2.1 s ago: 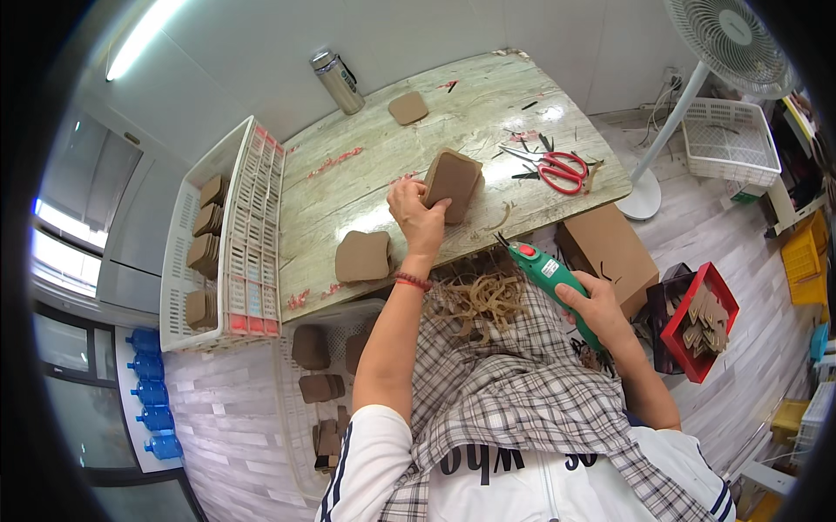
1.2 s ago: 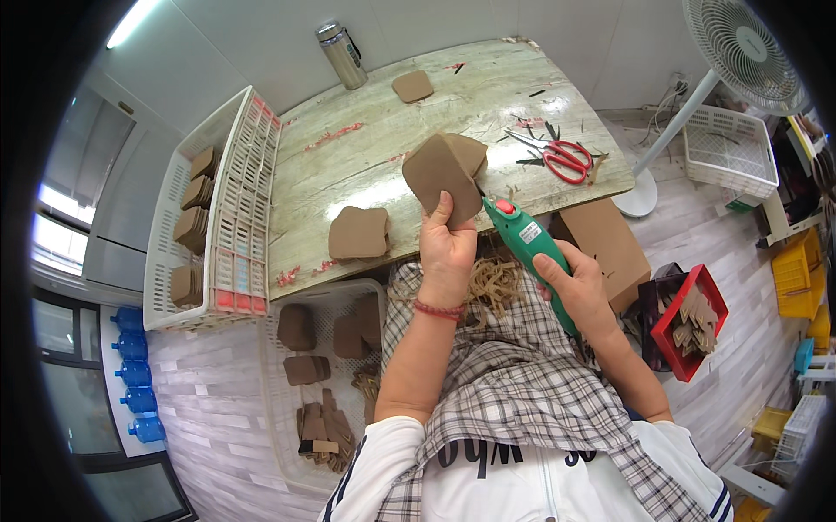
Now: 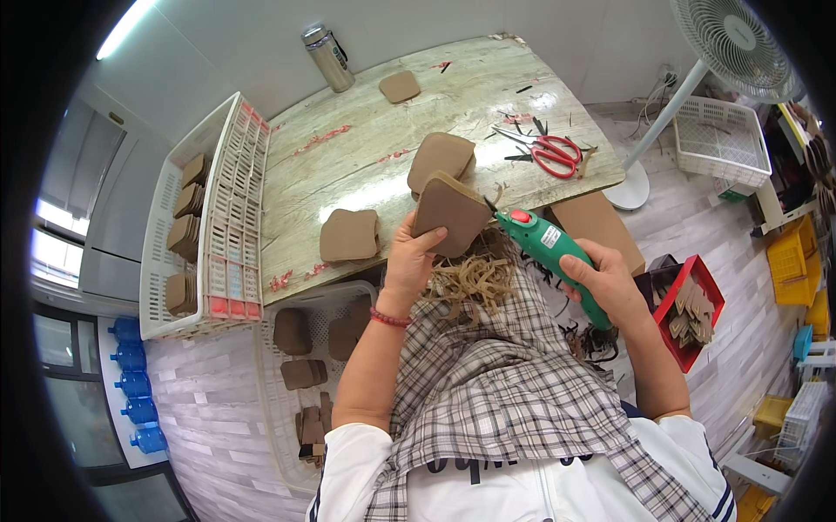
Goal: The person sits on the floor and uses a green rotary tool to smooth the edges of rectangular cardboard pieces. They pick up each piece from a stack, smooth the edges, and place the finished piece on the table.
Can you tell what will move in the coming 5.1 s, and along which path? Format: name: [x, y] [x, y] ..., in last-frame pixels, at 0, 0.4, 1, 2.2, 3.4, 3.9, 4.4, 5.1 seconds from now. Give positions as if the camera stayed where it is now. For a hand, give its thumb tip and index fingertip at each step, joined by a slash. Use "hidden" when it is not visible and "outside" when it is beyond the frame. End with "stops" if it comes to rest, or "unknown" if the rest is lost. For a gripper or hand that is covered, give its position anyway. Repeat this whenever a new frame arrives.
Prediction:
green electric cutting tool: [554, 252] [544, 259] [536, 268] [545, 268] [522, 266] [523, 246] [514, 256] [517, 241]
brown cardboard piece: [452, 215] [464, 241] [431, 255] [432, 260] [441, 263] [418, 217] [420, 209] [442, 217]
left hand: [443, 228]/[440, 201] [454, 254]/[457, 228] [422, 245]/[417, 235] [426, 252]/[421, 240] [437, 251]/[433, 240] [423, 227]/[412, 213] [427, 219]/[417, 205] [451, 228]/[436, 210]
right hand: [563, 260]/[555, 260] [548, 268]/[547, 268] [547, 272]/[543, 280] [554, 278]/[550, 272] [532, 278]/[531, 271] [527, 260]/[526, 257] [519, 272]/[519, 264] [519, 255]/[518, 247]

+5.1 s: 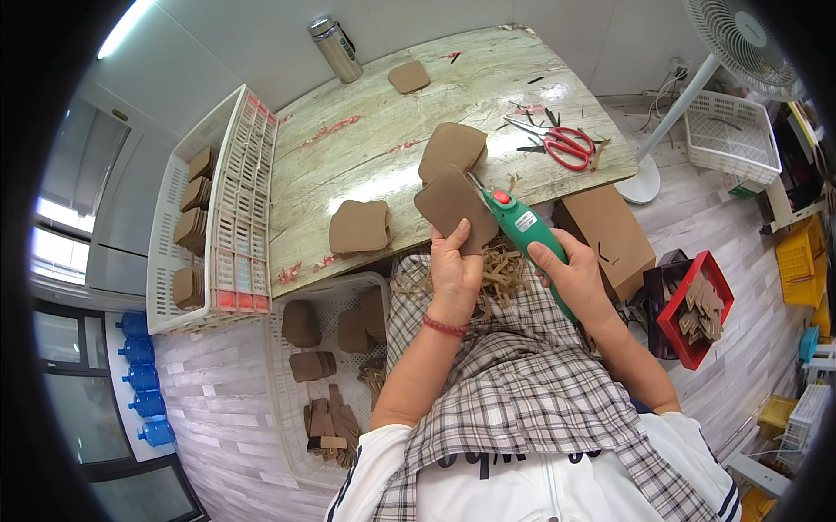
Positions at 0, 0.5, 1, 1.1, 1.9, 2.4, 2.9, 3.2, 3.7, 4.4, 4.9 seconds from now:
green electric cutting tool: [530, 234] [526, 254] [526, 248] [526, 248] [558, 240] [557, 241] [547, 240] [539, 238] [545, 227] [567, 233] [562, 259]
brown cardboard piece: [456, 209] [430, 202] [435, 203] [437, 204] [357, 217] stops
brown cardboard piece: [453, 149] [453, 149] [453, 149] [453, 149] [453, 149] [460, 148] [423, 150] [426, 161] [461, 176] [474, 198] [485, 238]
left hand: [463, 220]/[447, 201] [436, 210]/[424, 197] [443, 211]/[430, 196] [447, 213]/[433, 197] [395, 168]/[377, 151] [457, 166]/[426, 147] [428, 166]/[411, 154] [430, 176]/[413, 159] [464, 191]/[448, 172] [470, 215]/[464, 187] [472, 250]/[478, 224]
right hand: [532, 247]/[531, 240] [529, 269]/[530, 261] [529, 263]/[532, 252] [527, 263]/[531, 251] [561, 252]/[559, 248] [562, 254]/[559, 252] [551, 254]/[549, 250] [545, 253]/[541, 253] [550, 240]/[543, 240] [578, 245]/[569, 244] [569, 272]/[566, 268]

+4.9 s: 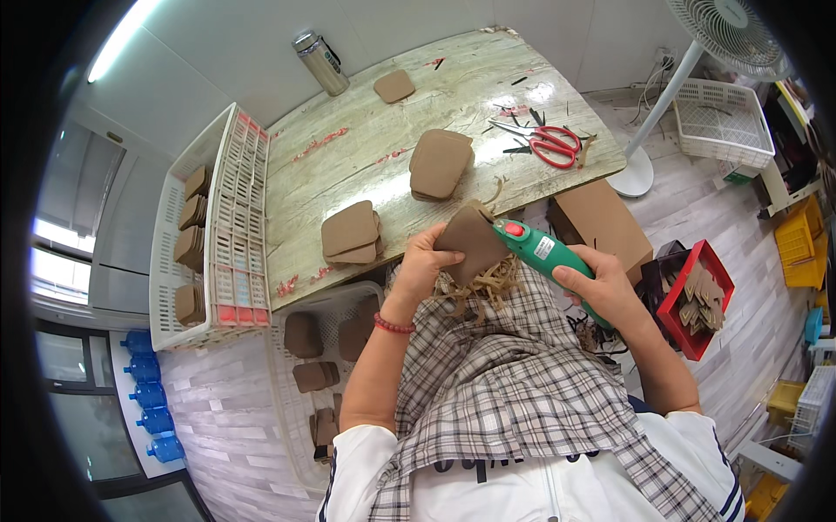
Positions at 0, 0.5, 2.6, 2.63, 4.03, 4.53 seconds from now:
green electric cutting tool: [550, 258] [548, 264] [544, 248] [545, 247] [525, 238] [529, 218]
brown cardboard piece: [472, 243] [449, 255] [343, 229] stops
brown cardboard piece: [440, 162] [440, 162] [440, 162] [440, 162] [415, 183] [442, 197]
left hand: [462, 255]/[466, 229] [439, 257]/[433, 240] [429, 175]/[408, 165] [437, 175]/[413, 164] [434, 195]/[422, 181] [463, 211]/[447, 189]
right hand: [557, 271]/[555, 267] [558, 271]/[554, 275] [554, 257]/[550, 260] [554, 258]/[550, 260] [528, 253]/[525, 245] [534, 232]/[530, 228]

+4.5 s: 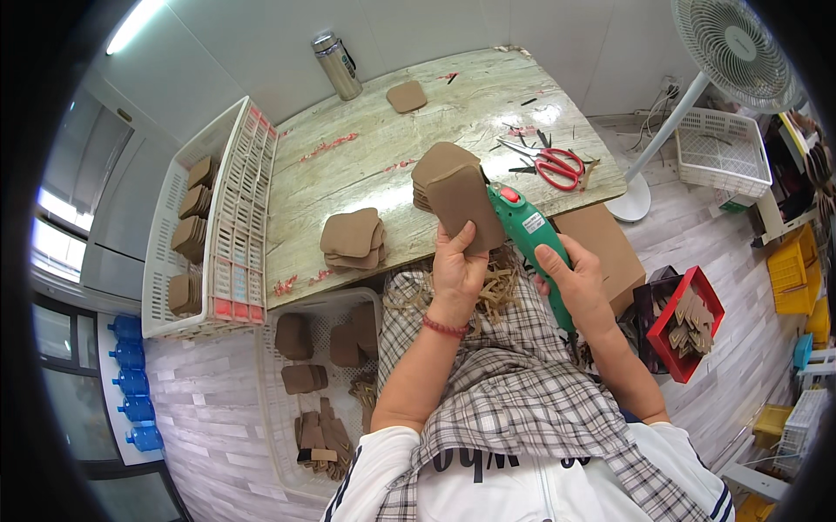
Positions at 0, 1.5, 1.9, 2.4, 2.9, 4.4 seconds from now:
green electric cutting tool: [534, 236] [538, 269] [537, 279] [530, 289] [522, 286] [524, 255]
brown cardboard piece: [465, 209] [464, 262] [435, 268] [440, 279] [455, 291] [370, 236]
left hand: [470, 224]/[455, 202] [449, 272]/[453, 251] [425, 262]/[418, 245] [432, 271]/[428, 251] [448, 287]/[459, 243] [355, 237]/[342, 224]
right hand: [539, 250]/[534, 246] [546, 282]/[542, 280] [547, 286]/[544, 294] [540, 301]/[538, 299] [530, 297]/[527, 295] [529, 268]/[526, 263]

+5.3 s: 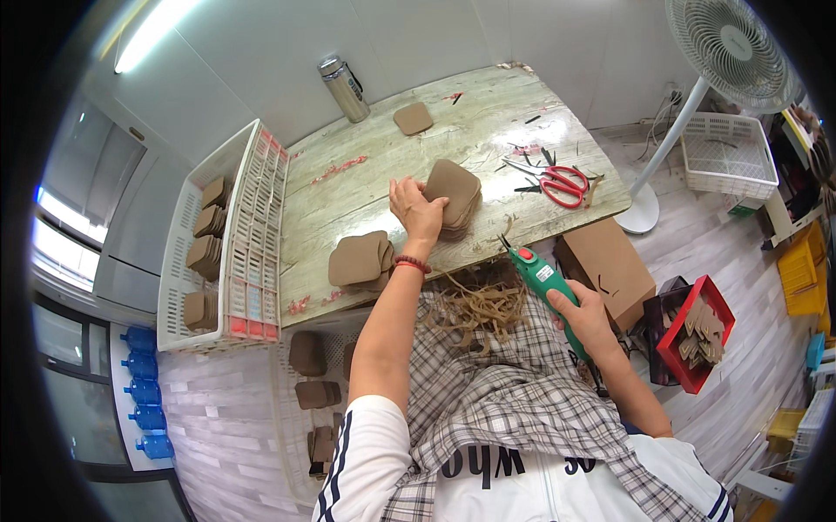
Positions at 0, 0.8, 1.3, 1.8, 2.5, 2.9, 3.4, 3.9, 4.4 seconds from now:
green electric cutting tool: [546, 283] [529, 279] [536, 267] [546, 264] [545, 293] [544, 296] [538, 315] [529, 315] [509, 309]
brown cardboard piece: [452, 192] [424, 218] [451, 231] [463, 246] [465, 279] [456, 294] [438, 308] [456, 318] [439, 323]
left hand: [443, 197]/[425, 189] [431, 226]/[419, 211] [461, 240]/[449, 219] [468, 257]/[457, 235] [455, 287]/[460, 266] [444, 294]/[442, 277] [431, 290]/[425, 281] [455, 306]/[454, 295] [440, 311]/[437, 298]
right hand: [551, 295]/[548, 293] [533, 292]/[529, 287] [540, 281]/[535, 277] [554, 275]/[546, 276] [551, 307]/[551, 301] [552, 306]/[549, 308] [549, 324]/[546, 325] [538, 327]/[534, 323] [517, 319]/[514, 316]

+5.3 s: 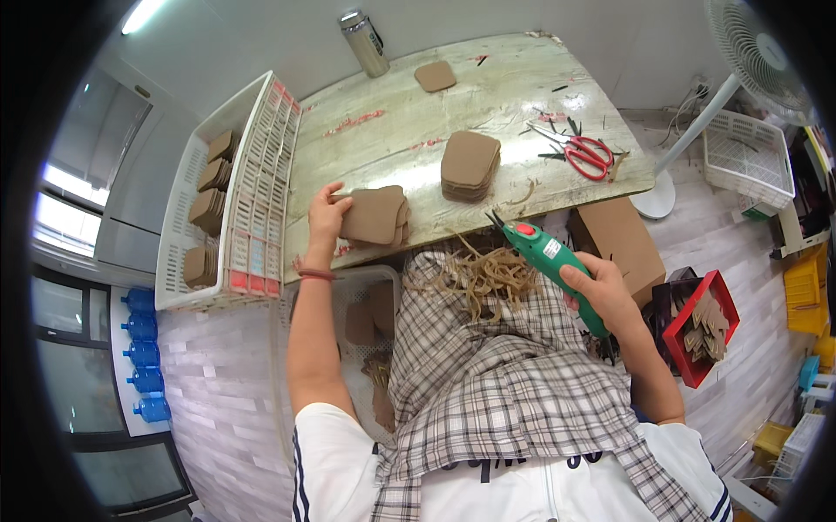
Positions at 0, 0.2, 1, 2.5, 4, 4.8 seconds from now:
green electric cutting tool: [554, 260] [564, 260] [563, 243] [588, 239] [566, 283] [548, 254]
brown cardboard piece: [469, 158] [469, 158] [448, 152] [491, 204] [466, 258] [425, 246]
left hand: [352, 200]/[344, 185] [437, 166]/[414, 147] [456, 167]/[441, 153] [493, 223]/[484, 196] [455, 242]/[454, 230] [416, 232]/[412, 213]
right hand: [564, 270]/[556, 273] [571, 270]/[565, 274] [568, 257]/[563, 254] [599, 253]/[586, 255] [576, 293]/[572, 294] [558, 262]/[553, 264]

